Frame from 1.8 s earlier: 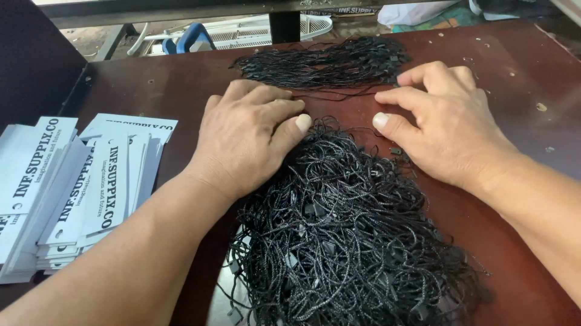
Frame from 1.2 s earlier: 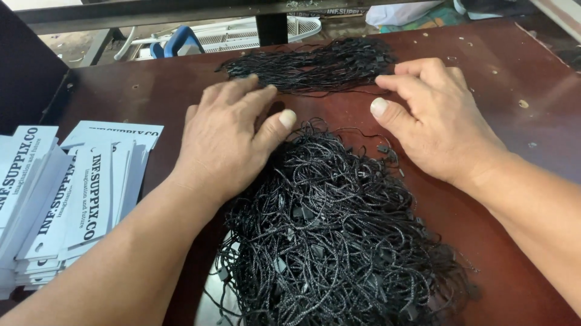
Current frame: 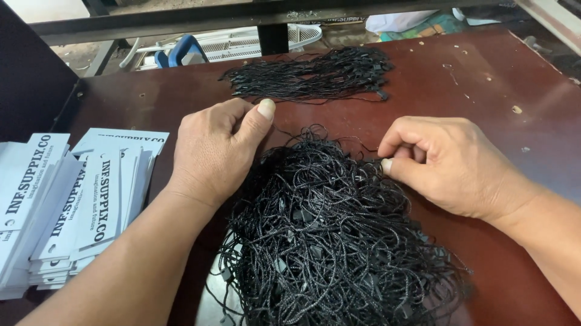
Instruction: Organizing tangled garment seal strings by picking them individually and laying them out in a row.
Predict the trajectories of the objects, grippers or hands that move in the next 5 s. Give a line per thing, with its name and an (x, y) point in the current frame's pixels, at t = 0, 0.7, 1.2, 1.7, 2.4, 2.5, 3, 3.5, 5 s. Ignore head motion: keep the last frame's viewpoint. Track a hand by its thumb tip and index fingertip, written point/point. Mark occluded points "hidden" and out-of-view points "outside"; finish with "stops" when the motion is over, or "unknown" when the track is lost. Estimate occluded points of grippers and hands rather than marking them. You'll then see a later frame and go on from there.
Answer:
black seal string: (370, 156) (380, 154) (369, 125) (367, 112) (308, 129) (308, 128) (309, 124) (309, 130) hidden
left hand: (268, 104)/(241, 144) (258, 100)/(259, 128) (370, 93)/(364, 81) (364, 121)/(360, 135) (232, 129)/(234, 140) (230, 126)/(233, 138) (231, 129)/(233, 118) (266, 147)/(257, 134) (244, 102)/(238, 100)
right hand: (388, 164)/(390, 164) (390, 151)/(396, 148) (375, 133)/(359, 120) (395, 91)/(397, 91) (382, 122)/(381, 129) (381, 120)/(378, 128) (402, 121)/(384, 115) (380, 138)/(365, 114) (389, 165)/(373, 158)

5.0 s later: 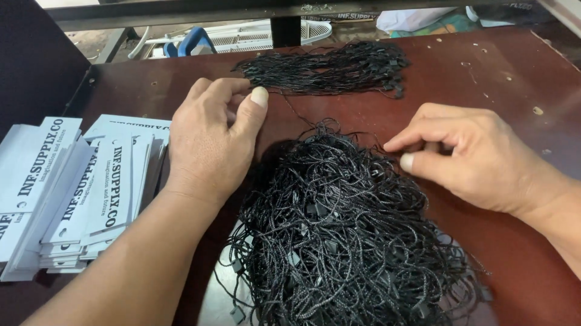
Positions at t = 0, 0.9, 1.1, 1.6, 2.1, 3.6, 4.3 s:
black seal string: (379, 149) (378, 113) (381, 98) (341, 99) (328, 107) (323, 92) hidden
left hand: (258, 92)/(251, 91) (382, 111)/(370, 123) (384, 100)/(365, 96) (297, 106)/(292, 113) (256, 109)/(255, 116) (289, 116)/(252, 93) (217, 123)/(229, 106)
right hand: (404, 162)/(387, 154) (407, 97)/(409, 84) (389, 84)/(398, 73) (416, 99)/(411, 101) (397, 100)/(403, 106) (389, 109)/(385, 88) (390, 144)/(378, 142)

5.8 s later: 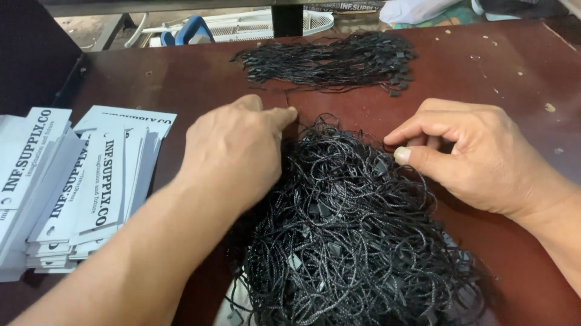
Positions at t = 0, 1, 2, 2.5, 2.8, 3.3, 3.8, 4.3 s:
black seal string: hidden (381, 150) (433, 113) (379, 84) (359, 81) (332, 97) stops
left hand: (265, 126)/(291, 111) (344, 132)/(333, 122) (505, 127)/(449, 29) (340, 95)/(342, 114) (265, 83)/(278, 104) (259, 95)/(261, 104) (258, 89)/(260, 93) (300, 110)/(285, 95)
right hand: (401, 152)/(390, 147) (392, 167)/(386, 146) (419, 94)/(422, 80) (475, 58)/(490, 46) (448, 78)/(447, 77) (405, 94)/(394, 96) (409, 89)/(410, 90) (402, 95)/(386, 89)

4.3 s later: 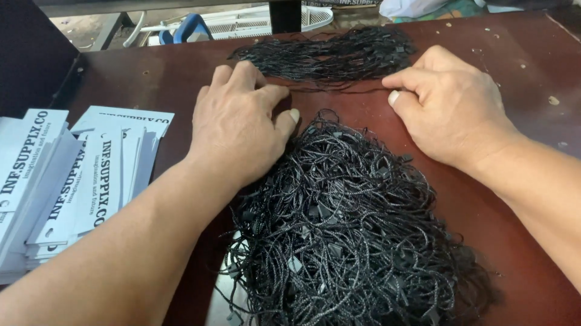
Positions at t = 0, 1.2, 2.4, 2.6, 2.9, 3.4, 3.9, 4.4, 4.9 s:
black seal string: (330, 91) (338, 85) (354, 80) (354, 80) (354, 80) hidden hidden hidden hidden
black seal string: hidden hidden hidden (407, 165) (408, 158) (407, 151) (421, 151) stops
left hand: (297, 109)/(282, 94) (312, 106)/(307, 83) (318, 125)/(309, 129) (316, 125)/(310, 128) (315, 125)/(310, 129) (310, 122)/(308, 130) stops
right hand: (401, 92)/(385, 86) (400, 90)/(396, 83) (414, 174)/(402, 165) (412, 169)/(416, 175) (414, 151)/(424, 159) (422, 143)/(419, 146) (441, 131)/(434, 117) (438, 138)/(430, 124) (435, 139)/(429, 123)

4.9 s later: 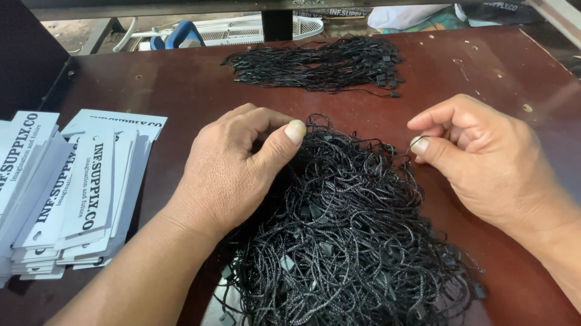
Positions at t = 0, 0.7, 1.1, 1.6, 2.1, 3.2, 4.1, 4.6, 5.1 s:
black seal string: (405, 156) (409, 158) (416, 161) (400, 107) (387, 90) (319, 106) (321, 88) (325, 88) (316, 88)
left hand: (300, 127)/(297, 137) (300, 126)/(297, 136) (301, 125)/(297, 135) (448, 126)/(403, 37) (371, 92)/(379, 100) (236, 102)/(240, 112) (243, 89)/(247, 99) (247, 90)/(246, 89) (244, 114)/(243, 113)
right hand: (419, 144)/(413, 130) (424, 141)/(416, 126) (428, 134)/(426, 129) (394, 105)/(382, 83) (430, 73)/(418, 64) (398, 96)/(392, 105) (398, 86)/(399, 89) (405, 75)/(403, 84) (401, 169)/(397, 172)

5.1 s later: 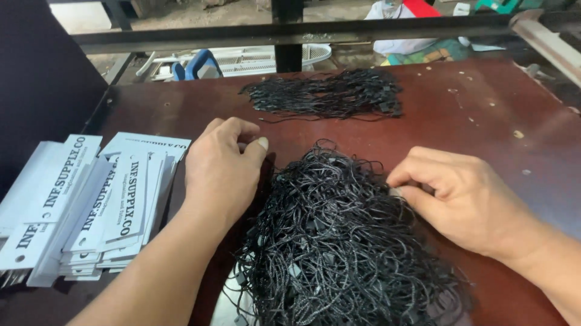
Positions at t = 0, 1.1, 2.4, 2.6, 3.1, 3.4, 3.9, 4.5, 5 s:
black seal string: (387, 187) (390, 126) (329, 129) (326, 128) (326, 128) (326, 128) (331, 121) hidden hidden
black seal string: hidden hidden hidden hidden hidden hidden hidden (366, 166) (363, 154)
left hand: (259, 139)/(258, 138) (375, 134)/(376, 144) (263, 115)/(255, 121) (250, 119)/(249, 121) (279, 136)/(270, 112) (303, 145)/(289, 114) (318, 138)/(297, 109) (288, 117)/(271, 102) (284, 117)/(274, 109)
right hand: (399, 189)/(395, 192) (437, 87)/(440, 83) (398, 115)/(402, 124) (405, 122)/(404, 130) (434, 125)/(425, 109) (377, 140)/(370, 123) (375, 128)/(376, 103) (379, 163)/(387, 173) (391, 169)/(395, 167)

